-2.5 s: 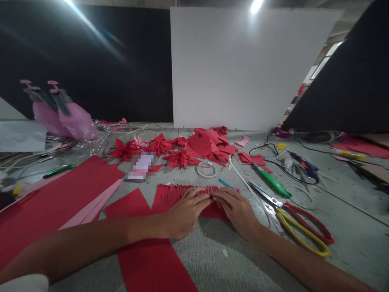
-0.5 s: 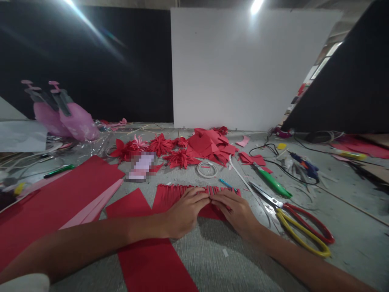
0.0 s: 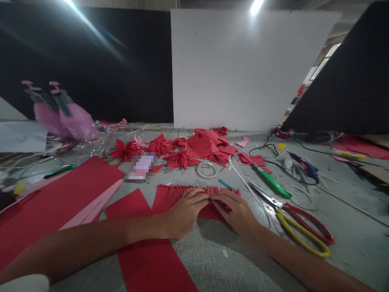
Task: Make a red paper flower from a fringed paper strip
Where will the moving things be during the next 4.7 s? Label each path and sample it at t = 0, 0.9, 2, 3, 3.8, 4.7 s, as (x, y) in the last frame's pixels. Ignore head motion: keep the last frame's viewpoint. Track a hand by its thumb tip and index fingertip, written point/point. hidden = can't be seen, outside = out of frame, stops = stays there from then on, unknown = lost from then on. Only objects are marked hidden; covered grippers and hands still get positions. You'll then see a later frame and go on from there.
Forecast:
right hand: (215, 201)/(209, 200) (216, 202)/(208, 195) (215, 198)/(214, 200) (216, 197)/(207, 180) (216, 199)/(209, 181) (217, 196)/(209, 183)

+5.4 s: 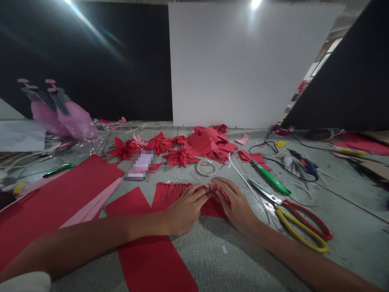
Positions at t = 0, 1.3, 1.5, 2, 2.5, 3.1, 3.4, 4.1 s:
right hand: (219, 191)/(211, 181) (218, 196)/(209, 195) stops

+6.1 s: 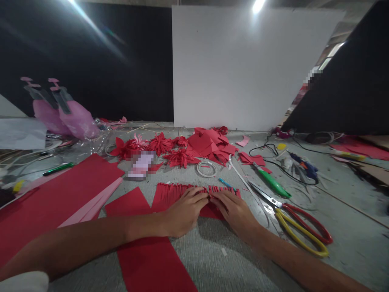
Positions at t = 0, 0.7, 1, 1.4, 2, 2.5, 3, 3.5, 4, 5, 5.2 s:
right hand: (215, 200)/(209, 196) (215, 200)/(208, 199) (216, 199)/(212, 202) (215, 195)/(210, 185) (217, 195)/(208, 182) (218, 197)/(212, 186) (218, 196)/(214, 186) (218, 197)/(212, 187) (218, 198)/(212, 196) (217, 198)/(210, 198) (216, 198)/(210, 198)

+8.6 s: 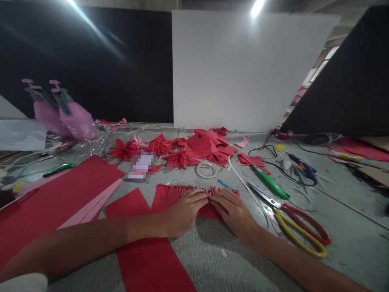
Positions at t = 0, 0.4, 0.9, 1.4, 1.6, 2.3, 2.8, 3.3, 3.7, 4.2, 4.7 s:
red fringed paper strip: (199, 202) (200, 202) (199, 202) (199, 202) (199, 202) (198, 203) (201, 204) (201, 201) (202, 196) (197, 186) (183, 215)
left hand: (196, 210)/(211, 203) (196, 210)/(212, 203) (196, 210)/(212, 204) (197, 209)/(211, 202) (198, 209)/(211, 202) (190, 192)/(204, 190) (187, 219)/(193, 204) (195, 220)/(192, 209) (191, 201)/(196, 198) (172, 179)/(176, 180) (139, 223)/(152, 217)
right hand: (214, 202)/(207, 199) (213, 202)/(205, 198) (213, 203)/(206, 200) (213, 202)/(209, 201) (213, 202)/(209, 202) (213, 201)/(216, 206) (225, 192)/(218, 190) (208, 215)/(204, 213) (221, 210)/(208, 201) (226, 170)/(216, 168) (233, 241)/(212, 236)

